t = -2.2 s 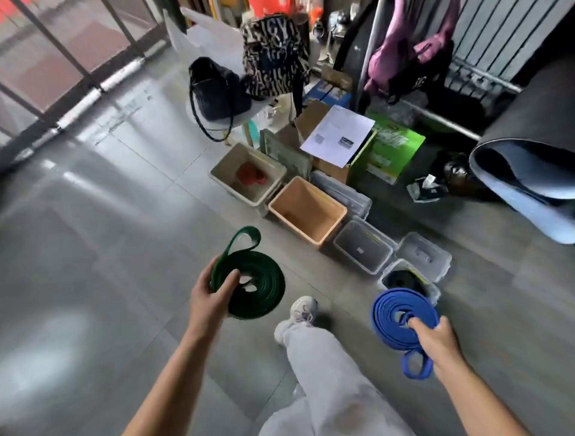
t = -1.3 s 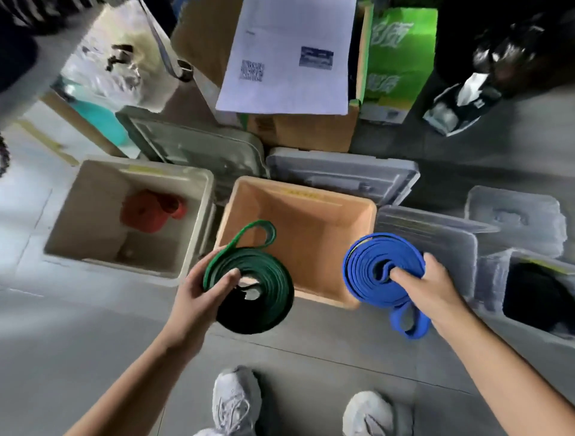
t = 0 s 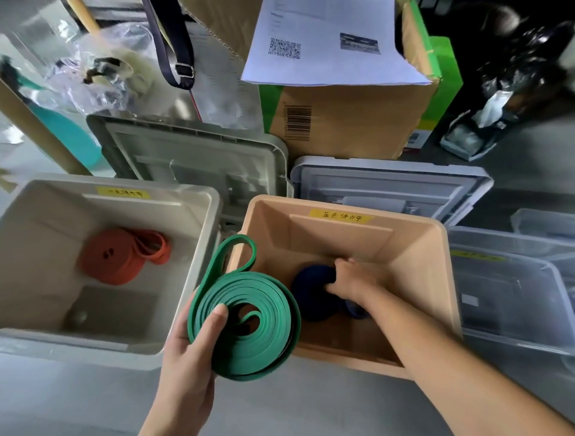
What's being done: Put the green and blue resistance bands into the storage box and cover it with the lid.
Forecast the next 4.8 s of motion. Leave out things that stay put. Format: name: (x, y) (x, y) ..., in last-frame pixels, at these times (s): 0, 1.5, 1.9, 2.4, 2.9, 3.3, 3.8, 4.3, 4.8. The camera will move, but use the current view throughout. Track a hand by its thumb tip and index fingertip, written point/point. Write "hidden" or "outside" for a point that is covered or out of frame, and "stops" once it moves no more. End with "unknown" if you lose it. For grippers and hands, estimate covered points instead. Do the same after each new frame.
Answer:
green resistance band: (246, 322) (574, 342) (527, 294) (486, 302) (523, 310) stops
plain clear lid: (510, 241) (510, 241) (510, 241) (510, 241) (516, 245) (527, 245) (533, 282) (510, 294) (514, 301)
left hand: (223, 313)/(225, 284) (553, 315)/(522, 305) (497, 286)/(477, 273) (452, 298)/(444, 292) (470, 247)/(468, 250) (490, 244)/(491, 214) (490, 302)/(504, 290) (481, 321)/(445, 276) (480, 330)/(439, 286)
right hand: (325, 284)/(335, 271) (558, 333)/(553, 324) (518, 291)/(526, 283) (486, 296)/(500, 273) outside (574, 256)/outside outside (528, 324)/(554, 289) (519, 330)/(565, 301)

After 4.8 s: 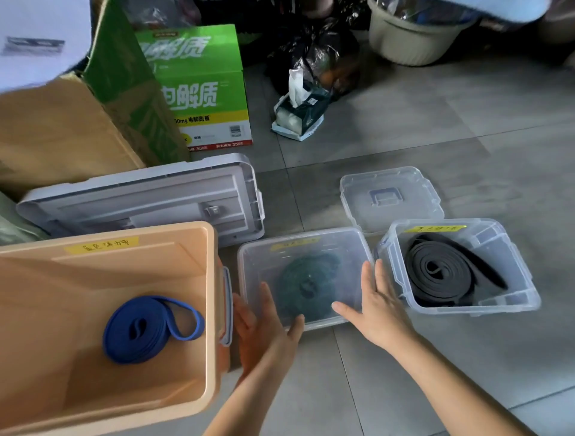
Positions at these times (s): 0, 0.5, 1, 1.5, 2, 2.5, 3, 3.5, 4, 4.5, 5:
clear rectangular storage box: (307, 282) (315, 317) (321, 350) (333, 385) (338, 394) (324, 354) (309, 319) stops
plain clear lid: (307, 276) (317, 308) (323, 342) (335, 377) (339, 387) (322, 347) (309, 315) stops
small clear box with latches: (459, 266) (459, 266) (459, 266) (459, 266) (459, 266) (459, 266) (459, 266) (448, 277) (436, 287) stops
clear lid with handle: (390, 198) (390, 198) (390, 198) (390, 198) (390, 198) (390, 198) (390, 198) (390, 198) (390, 198) (391, 200) (425, 139)
left hand: (301, 310)/(257, 279) (253, 339)/(253, 339) (257, 358)/(256, 369) (253, 347)/(258, 367) (257, 317)/(259, 348) (325, 388)/(291, 346) (319, 332)/(292, 293) (316, 243)/(300, 229) (361, 216)/(361, 220) (352, 235)/(359, 229) (373, 142)/(377, 134)
right hand: (332, 299)/(369, 256) (379, 318)/(392, 302) (400, 341)/(405, 359) (397, 338)/(416, 370) (383, 305)/(387, 324) (388, 345)/(393, 352) (330, 339)/(348, 294) (448, 269)/(470, 249) (449, 190)/(446, 178) (438, 217)/(429, 217) (483, 126)/(472, 116)

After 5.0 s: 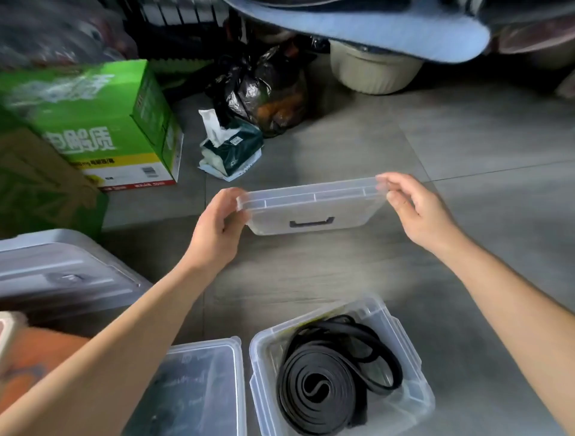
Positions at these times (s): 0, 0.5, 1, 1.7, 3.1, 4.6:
small clear box with latches: (340, 373) (340, 373) (337, 373) (349, 355) (368, 311) (368, 311)
clear lid with handle: (312, 207) (341, 324) (337, 367) (351, 351) (362, 309) (362, 309)
blue-gray bin lid: (63, 274) (63, 274) (63, 274) (63, 274) (63, 274) outside
left hand: (246, 210)/(250, 200) (260, 313)/(250, 334) (262, 365)/(265, 378) (286, 337)/(289, 370) (138, 298)/(151, 291) outside
right hand: (387, 192)/(376, 179) (402, 281)/(406, 272) (398, 332)/(399, 319) (412, 339)/(421, 366) (232, 320)/(229, 292) outside

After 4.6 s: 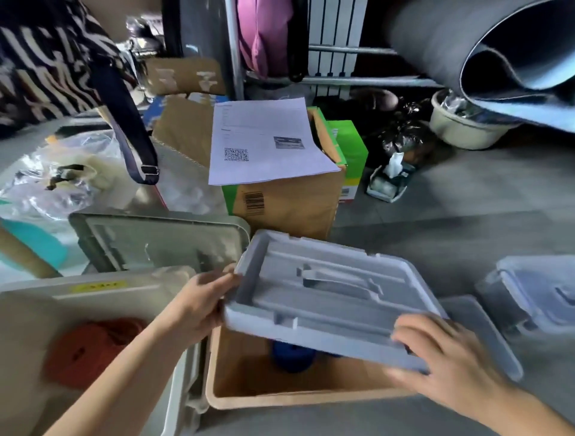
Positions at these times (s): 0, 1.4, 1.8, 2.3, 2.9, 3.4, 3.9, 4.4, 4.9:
blue-gray bin lid: (332, 295) (328, 328) (327, 329) (333, 328) (331, 323) stops
gray-green bin lid: (162, 243) (162, 243) (162, 243) (162, 243) (162, 243) (159, 252) (142, 271) (98, 363) (95, 364)
beige storage bin: (94, 351) (94, 351) (94, 351) (94, 351) (94, 351) (94, 351) (94, 351) (94, 351) (85, 395)
left hand: (242, 276)/(248, 279) (253, 332)/(239, 341) (247, 330)/(248, 339) (259, 330)/(251, 330) (117, 343)/(121, 337) (90, 358)/(91, 362) outside/(42, 266) outside outside
right hand: (390, 352)/(393, 331) (409, 318)/(422, 329) (414, 315)/(425, 295) (389, 294)/(400, 268) (248, 234)/(258, 213) (240, 229)/(241, 219) (226, 280)/(223, 247) outside/(187, 379) (169, 366)/(199, 326)

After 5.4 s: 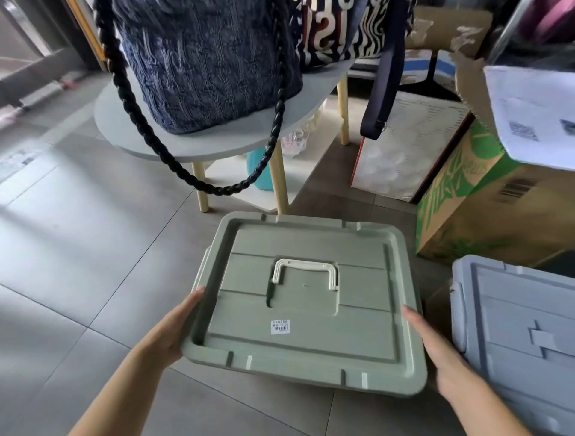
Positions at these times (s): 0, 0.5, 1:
gray-green bin lid: (304, 298) (300, 300) (305, 277)
beige storage bin: (304, 319) (300, 318) (305, 295)
left hand: (207, 290)/(223, 305) (212, 287)/(197, 299) (218, 256)/(203, 269)
right hand: (396, 309)/(395, 311) (390, 313)/(415, 307) (397, 291)/(416, 276)

